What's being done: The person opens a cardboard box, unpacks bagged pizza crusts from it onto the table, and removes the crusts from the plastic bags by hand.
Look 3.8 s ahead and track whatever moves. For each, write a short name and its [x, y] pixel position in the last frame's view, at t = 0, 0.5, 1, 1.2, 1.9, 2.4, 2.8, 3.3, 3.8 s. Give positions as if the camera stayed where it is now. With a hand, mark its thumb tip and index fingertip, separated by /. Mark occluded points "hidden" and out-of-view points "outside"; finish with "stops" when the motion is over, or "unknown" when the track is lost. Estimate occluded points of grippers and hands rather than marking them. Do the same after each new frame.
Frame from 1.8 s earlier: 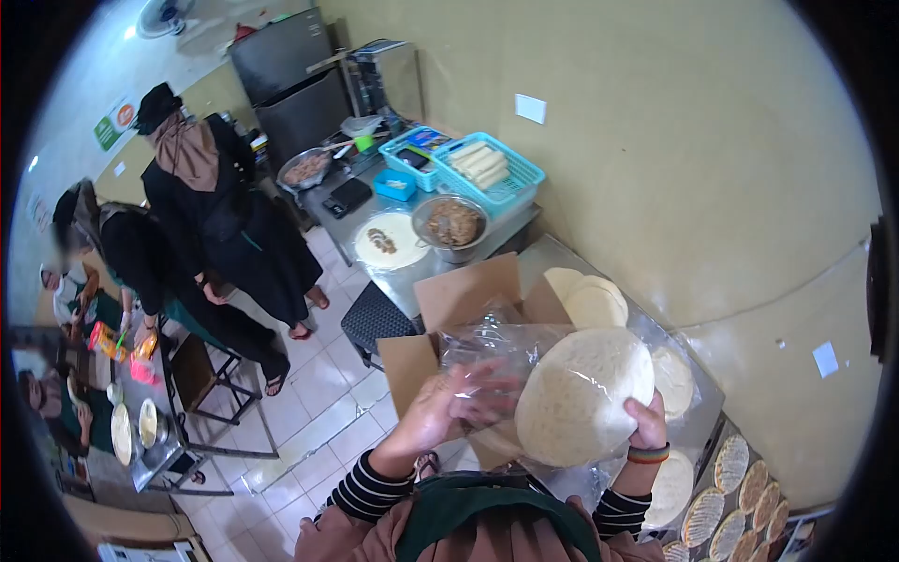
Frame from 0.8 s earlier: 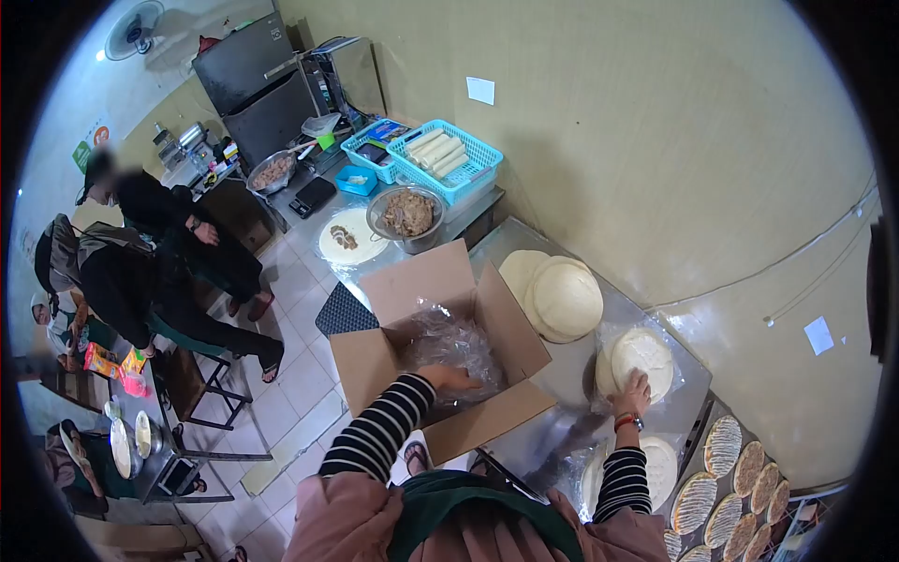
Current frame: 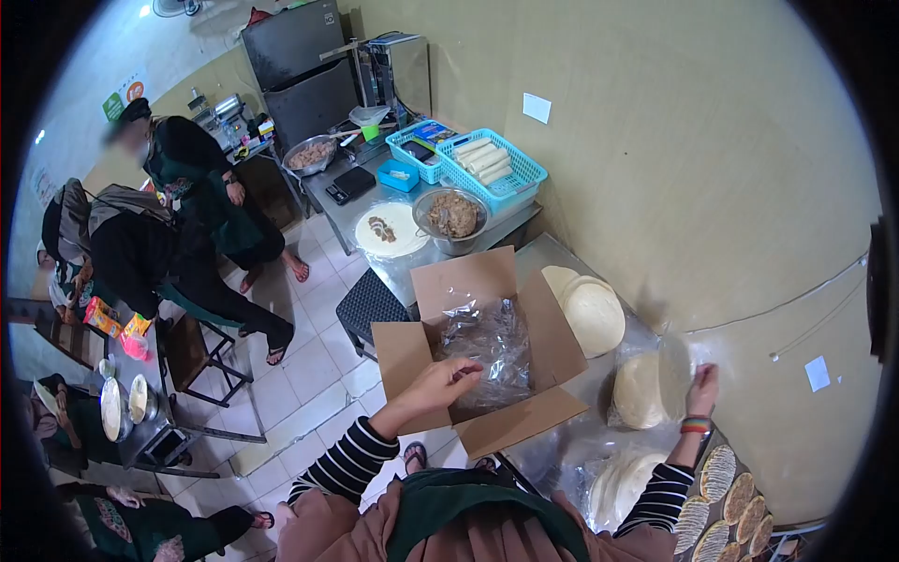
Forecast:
round pizza crust: [676, 377] [531, 352] [409, 342] [369, 334] [393, 433] [416, 407] [414, 410] [463, 379] [462, 418]
clear plastic bag: [677, 372] [521, 342] [360, 349] [319, 345] [342, 443] [383, 415] [388, 416] [445, 386] [463, 423]
left hand: [477, 378]/[478, 370] [422, 315]/[469, 312] [285, 378]/[346, 338] [350, 405]/[367, 368] [342, 432]/[378, 404] [336, 383]/[371, 359] [338, 363]/[380, 356] [385, 397]/[424, 375] [358, 365]/[407, 362]
right hand: [698, 369]/[698, 371] [617, 320]/[611, 315] [479, 338]/[473, 305] [440, 366]/[435, 315] [412, 388]/[396, 339] [454, 344]/[456, 310] [491, 354]/[496, 343] [539, 357]/[558, 328] [607, 369]/[611, 363]

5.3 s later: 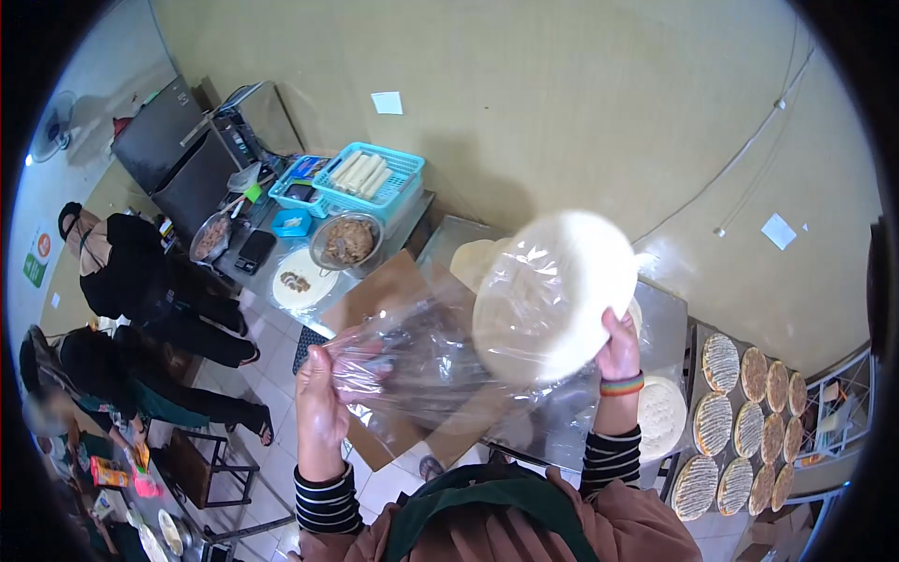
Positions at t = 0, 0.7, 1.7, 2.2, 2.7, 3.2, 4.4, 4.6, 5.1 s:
round pizza crust: [555, 298] [550, 277] [550, 277] [550, 277] [550, 277] [550, 277] [550, 277] [550, 277] hidden
round pizza crust: hidden [606, 316] [540, 332] [536, 418] [526, 409] [497, 376] [467, 415] [507, 368] [547, 272]
clear plastic bag: hidden [609, 314] [544, 323] [548, 415] [539, 406] [507, 372] [476, 407] [459, 360] [393, 300]
left hand: [308, 347]/[349, 333] [446, 394]/[433, 390] [473, 351]/[496, 318] [400, 365]/[492, 350] [458, 372]/[489, 356] [420, 364]/[452, 347] [389, 382]/[430, 376] [361, 367]/[394, 353] [386, 385]/[389, 364]
right hand: [606, 310]/[599, 287] [579, 361]/[603, 328] [660, 343]/[646, 337] [616, 378]/[624, 375] [607, 376]/[610, 370] [594, 368]/[599, 353] [528, 406]/[513, 378] [564, 361]/[554, 341] [567, 324]/[582, 301]

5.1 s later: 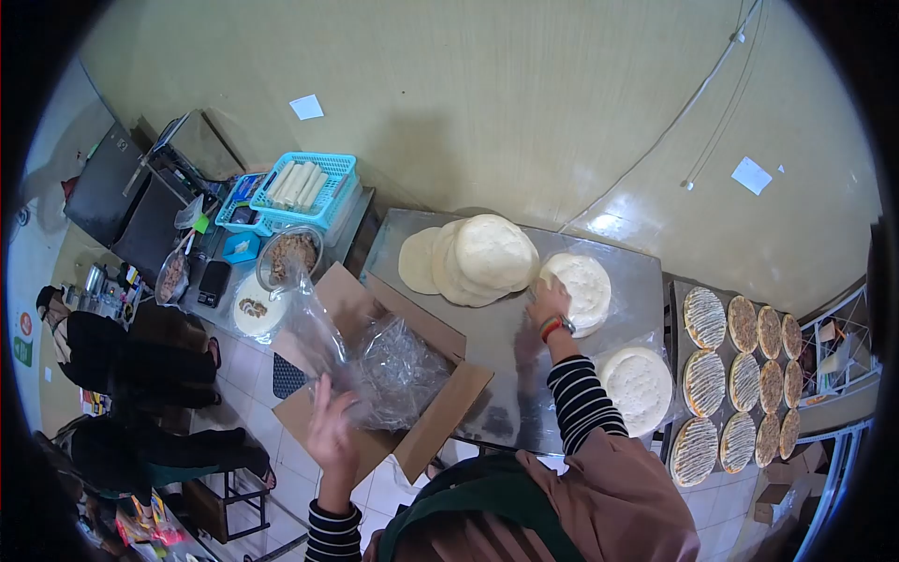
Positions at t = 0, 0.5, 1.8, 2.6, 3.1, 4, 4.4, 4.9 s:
clear plastic bag: [317, 330] [386, 367] [376, 388] hidden hidden hidden hidden hidden
round pizza crust: [575, 289] [576, 291] [427, 454] [457, 420] [407, 383] [361, 404] [395, 420] [403, 395]
clear plastic bag: [576, 289] [575, 294] [428, 446] [451, 403] [406, 370] [371, 390] [395, 399] [400, 387]
left hand: [326, 418]/[328, 395] [442, 377]/[427, 373] [399, 450]/[403, 407] [377, 398]/[399, 376] [347, 425]/[350, 387] [308, 425]/[318, 393] [322, 425]/[356, 398] [325, 400]/[356, 380]
right hand: [527, 307]/[539, 280] [578, 296]/[580, 293] [449, 444]/[431, 416] [561, 337]/[555, 335] [519, 332]/[516, 329] [491, 343]/[483, 345] [469, 387]/[452, 355] [470, 365]/[453, 343]

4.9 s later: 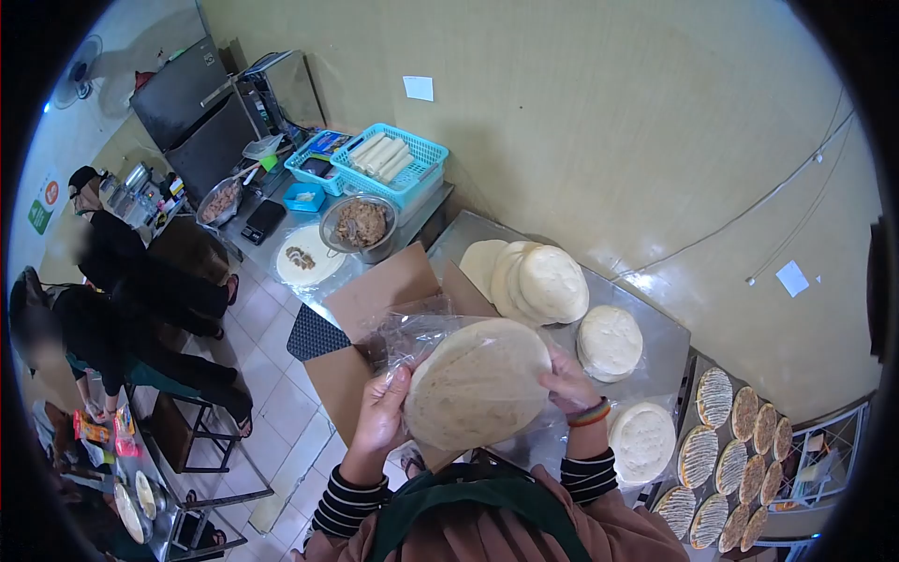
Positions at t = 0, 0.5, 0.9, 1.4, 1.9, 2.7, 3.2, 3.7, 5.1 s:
round pizza crust: [478, 384] [538, 305] [561, 265] [559, 282] [559, 282] hidden hidden hidden hidden
clear plastic bag: [464, 377] [419, 339] [432, 319] [427, 359] [389, 380] hidden hidden hidden hidden
round pizza crust: [610, 341] [610, 341] [610, 341] [607, 341] [608, 294] [278, 491] [218, 471] [252, 504] outside
clear plastic bag: [610, 341] [610, 341] [610, 341] [607, 341] [610, 292] [285, 496] [212, 466] [254, 501] outside
left hand: [398, 368]/[430, 358] [336, 356]/[359, 340] [425, 368]/[422, 356] [462, 389]/[447, 368] [446, 362]/[423, 332] [225, 449]/[255, 423] [181, 496]/[183, 461] [180, 506]/[193, 484] outside
right hand: [537, 373]/[523, 349] [595, 295]/[587, 284] [567, 303]/[571, 286] [599, 347]/[605, 343] [687, 290]/[680, 280] [299, 410]/[295, 387] [243, 381]/[242, 354] [297, 356]/[292, 335] outside/[312, 557]

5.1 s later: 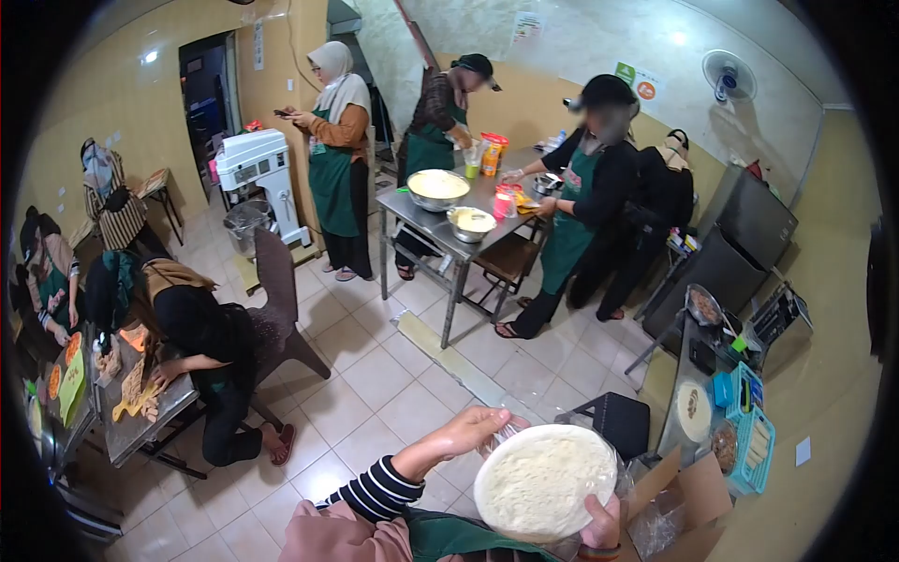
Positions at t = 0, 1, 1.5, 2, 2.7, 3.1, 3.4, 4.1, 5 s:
round pizza crust: [545, 482] outside outside outside hidden hidden hidden hidden hidden
clear plastic bag: [541, 475] [518, 497] [508, 507] [541, 503] [518, 499] [494, 518] [489, 501] [472, 453] [509, 489]
round pizza crust: outside outside outside outside outside [579, 515] [535, 501] [532, 495] [560, 499]
clear plastic bag: outside outside outside outside outside [580, 507] [536, 496] [536, 489] [567, 495]

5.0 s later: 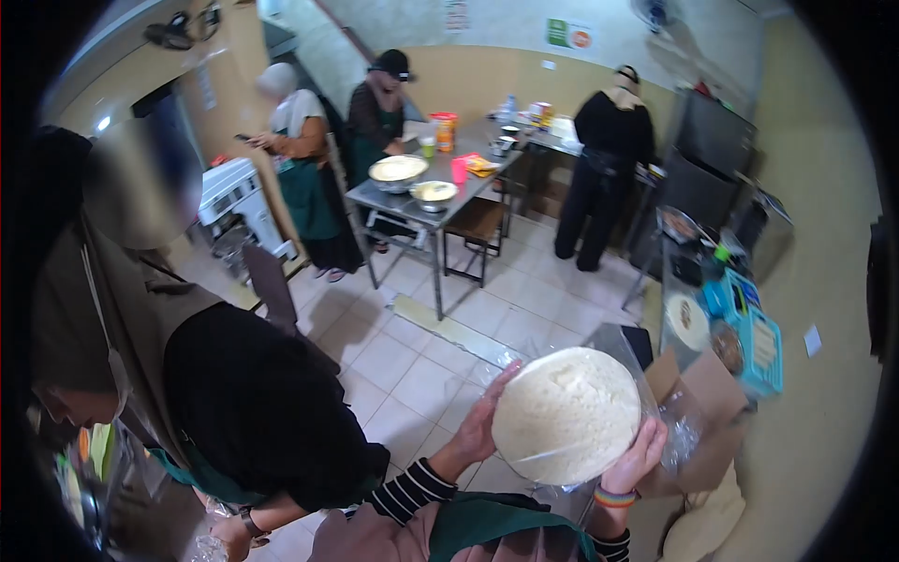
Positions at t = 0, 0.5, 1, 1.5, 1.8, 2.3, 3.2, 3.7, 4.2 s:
clear plastic bag: [489, 379] [414, 363] [404, 339] [385, 337] [374, 335] [337, 320] [314, 241] [307, 231] [280, 231]
round pizza crust: [566, 416] [495, 390] [455, 403] [427, 400] [417, 393] [377, 375] [353, 266] [342, 256] [302, 259]
clear plastic bag: [572, 410] [500, 386] [457, 398] [431, 398] [419, 392] [379, 375] [354, 263] [343, 253] [304, 255]
left hand: [484, 404]/[513, 364] [424, 372]/[452, 360] [415, 373]/[442, 371] [385, 347]/[415, 355] [378, 341]/[407, 351] [342, 336]/[368, 342] [323, 250]/[340, 253] [315, 237]/[332, 242] [280, 239]/[296, 241]
right hand: [656, 421]/[646, 421] [603, 393]/[604, 373] [526, 364]/[533, 342] [496, 354]/[498, 353] [487, 350]/[490, 349] [442, 342]/[446, 337] [392, 236]/[395, 231] [379, 227]/[383, 225] [352, 221]/[354, 216]

